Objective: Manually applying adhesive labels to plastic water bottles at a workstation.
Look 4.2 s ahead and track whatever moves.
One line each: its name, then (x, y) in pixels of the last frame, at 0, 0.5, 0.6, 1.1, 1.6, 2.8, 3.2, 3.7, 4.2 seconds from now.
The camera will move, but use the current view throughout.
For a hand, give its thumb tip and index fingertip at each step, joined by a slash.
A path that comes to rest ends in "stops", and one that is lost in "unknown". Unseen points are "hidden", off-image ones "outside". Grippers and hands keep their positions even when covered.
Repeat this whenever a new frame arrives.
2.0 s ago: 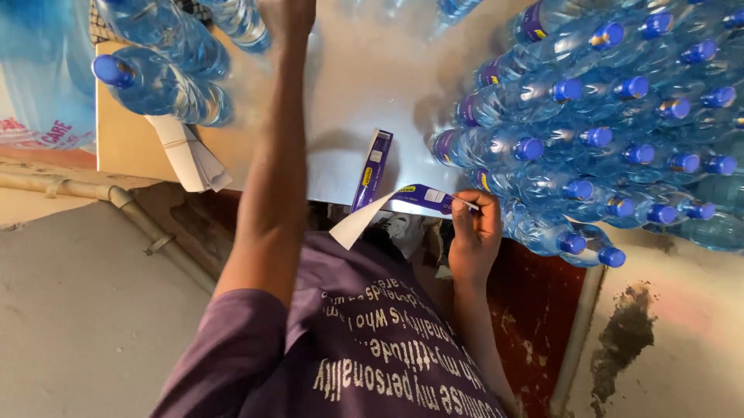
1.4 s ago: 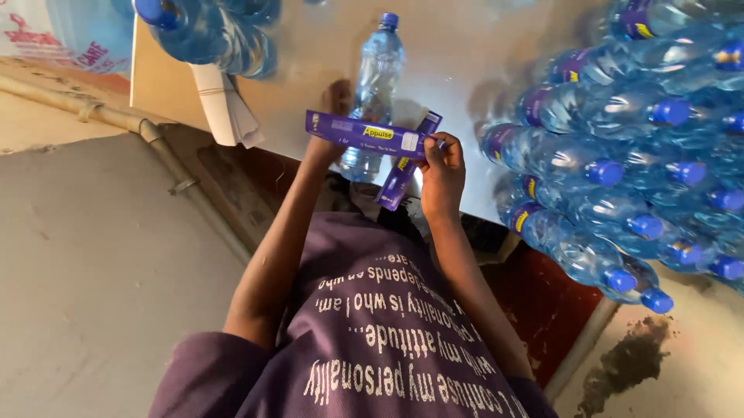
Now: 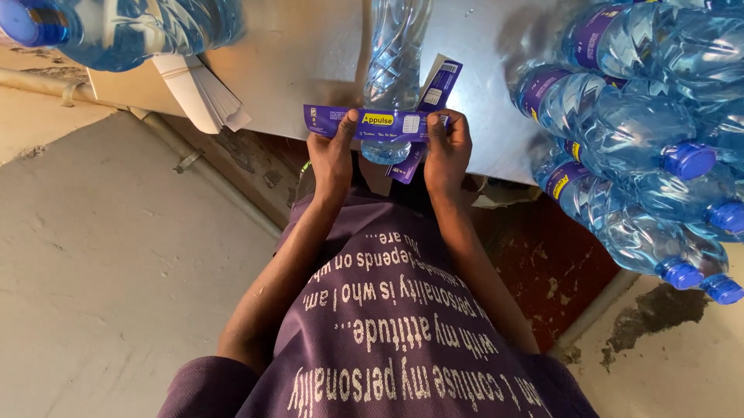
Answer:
clear blue-capped water bottle: (393, 67) (384, 65) (383, 62) (389, 66) (375, 66) (396, 95) (505, 219) (621, 385) (591, 284)
purple label with yellow logo: (375, 123) (363, 119) (361, 118) (366, 119) (355, 118) (369, 140) (424, 220) (438, 237) hidden
left hand: (360, 110)/(357, 124) (343, 101)/(347, 115) (340, 103)/(343, 110) (342, 100)/(341, 115) (332, 99)/(336, 110) (356, 125)/(338, 135) (385, 173)/(383, 150) (469, 282)/(470, 190) (515, 204)/(546, 151)
right hand: (429, 115)/(429, 116) (405, 113)/(403, 114) (405, 116)/(405, 117) (416, 122)/(417, 127) (393, 106)/(396, 100) (415, 46)/(389, 30) (554, 152)/(495, 55) (518, 267)/(558, 176) (522, 223)/(599, 198)

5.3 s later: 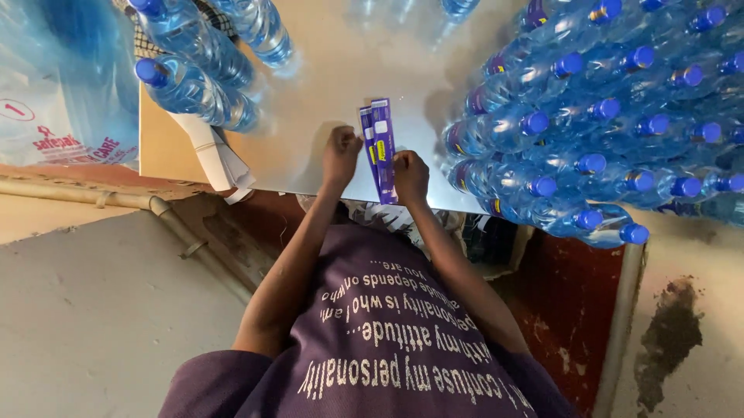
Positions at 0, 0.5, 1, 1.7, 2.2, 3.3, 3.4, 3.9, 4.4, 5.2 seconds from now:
purple label with yellow logo: (382, 145) (406, 145) (416, 165) (421, 146) (421, 166) (489, 193) (471, 197) (413, 150) (436, 136) (365, 132)
left hand: (363, 133)/(352, 128) (392, 114)/(400, 112) (416, 118)/(418, 120) (417, 132)/(410, 128) (432, 142)/(425, 135) (440, 178)/(440, 158) (468, 186)/(472, 160) (475, 185)/(469, 174) (425, 148)/(434, 153) (389, 172)/(382, 161)
right hand: (398, 155)/(393, 157) (404, 162)/(395, 164) (443, 148)/(439, 147) (430, 144)/(425, 151) (438, 149)/(430, 157) (506, 200)/(507, 197) (491, 200)/(488, 201) (465, 201)/(476, 174) (497, 183)/(478, 177) (387, 177)/(388, 168)

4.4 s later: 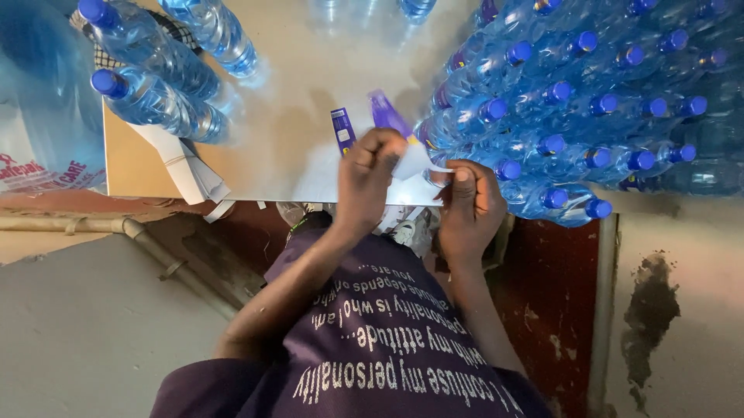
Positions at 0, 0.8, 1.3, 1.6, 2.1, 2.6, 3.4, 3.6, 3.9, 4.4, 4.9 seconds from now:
clear blue-capped water bottle: (217, 33) (217, 33) (217, 33) (253, 61) (293, 132) (297, 140) (297, 140) (297, 140) (297, 142) (283, 147) (279, 153)
purple label with yellow logo: (401, 130) (331, 132) (354, 121) (334, 158) (298, 152) (284, 168) (285, 165) (285, 165) (286, 165) (284, 172) (280, 180)
left hand: (391, 141)/(400, 146) (362, 172)/(355, 162) (262, 33)/(191, 26) (264, 38)/(219, 28) (313, 165)/(272, 148) (276, 175)/(281, 180) (275, 174)/(279, 179) (274, 172)/(279, 179) (273, 173)/(278, 179) (269, 182)/(277, 186) (262, 184)/(273, 188)
right hand: (464, 171)/(447, 167) (360, 176)/(362, 168) (410, 159)/(414, 157) (394, 162)/(397, 163) (347, 149)/(344, 156) (333, 166)/(331, 174) (335, 164)/(331, 174) (332, 165)/(329, 175) (324, 166)/(320, 170) (311, 158)/(309, 168) (303, 166)/(307, 151)

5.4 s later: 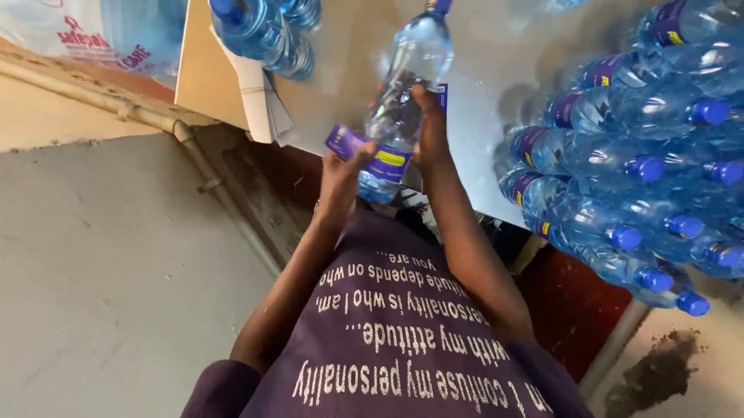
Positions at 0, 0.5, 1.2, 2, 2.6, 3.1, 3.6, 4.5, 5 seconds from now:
clear blue-capped water bottle: (405, 102) (523, 138) (515, 250) (548, 188) (541, 184) stops
purple label with yellow logo: (384, 160) (443, 202) hidden hidden (492, 168) stops
purple label with yellow logo: hidden hidden hidden hidden (437, 127) (454, 154) (478, 210) (484, 219) (577, 213)
left hand: (377, 143)/(372, 140) (423, 165)/(425, 141) (477, 248)/(505, 213) (508, 204)/(521, 154) (392, 123)/(375, 102) (450, 110)/(455, 108) (492, 175)/(488, 157) (487, 176)/(483, 174) (430, 163)/(418, 170)
right hand: (415, 82)/(393, 79) (546, 158)/(487, 91) (478, 249)/(536, 235) (435, 187)/(446, 176) (453, 170)/(451, 159) (461, 193)/(452, 178) (512, 200)/(506, 191) (509, 208)/(506, 214) (638, 253)/(641, 258)

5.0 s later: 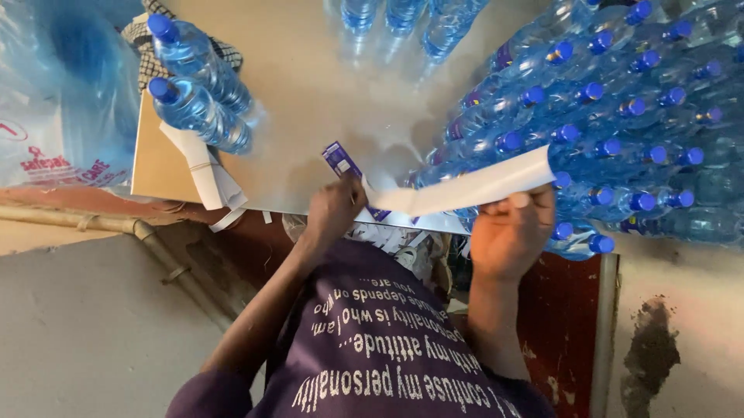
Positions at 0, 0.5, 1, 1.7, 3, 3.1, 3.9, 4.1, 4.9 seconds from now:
clear blue-capped water bottle: (201, 114) (201, 114) (201, 114) (201, 114) (273, 143) (297, 157) (300, 166) stops
purple label with yellow logo: (477, 188) (464, 216) (422, 208) hidden (332, 198) (320, 187) (296, 204) (294, 202) (292, 198)
white backing paper strip: (384, 199) hidden hidden (294, 157) hidden hidden hidden hidden hidden
left hand: (362, 188)/(354, 197) (418, 203)/(415, 194) (446, 206)/(443, 194) (269, 154)/(266, 153) (305, 165)/(276, 157) (320, 171)/(289, 169) (283, 199)/(284, 203) (281, 196)/(281, 199) (281, 195)/(280, 199)
right hand: (514, 193)/(519, 198) (484, 220)/(488, 222) (458, 211)/(452, 199) (409, 273)/(413, 279) (379, 179)/(381, 186) (370, 172)/(372, 181) (342, 196)/(342, 212) (341, 196)/(340, 212) (337, 191)/(337, 208)

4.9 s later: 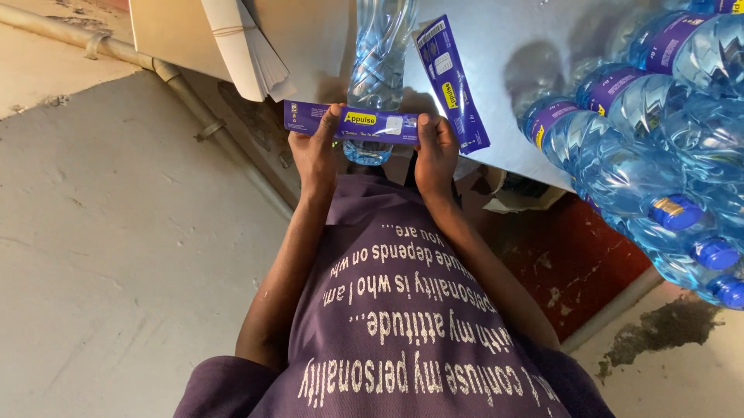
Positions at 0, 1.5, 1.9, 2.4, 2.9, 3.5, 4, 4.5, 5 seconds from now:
clear blue-capped water bottle: (378, 70) (361, 69) (384, 69) (549, 131) (567, 111) (637, 21) (679, 41) stops
purple label with yellow logo: (359, 122) (354, 119) (372, 136) (456, 204) (455, 198) (533, 107) (595, 34) stops
purple label with yellow logo: hidden hidden hidden hidden hidden hidden hidden (491, 54) (492, 119)
left hand: (343, 106)/(340, 106) (330, 108)/(336, 111) (350, 128)/(348, 114) (405, 164)/(408, 150) (477, 284)/(494, 161) (619, 76)/outside (599, 52)/outside (366, 23)/(352, 2) (485, 66)/(492, 63)
right hand: (421, 113)/(414, 135) (365, 45)/(392, 15) (398, 40)/(376, 18) (624, 121)/(525, 37) (560, 125)/(598, 106) (477, 169)/(503, 142) (450, 115)/(479, 104) (491, 119)/(491, 113) (485, 169)/(471, 147)

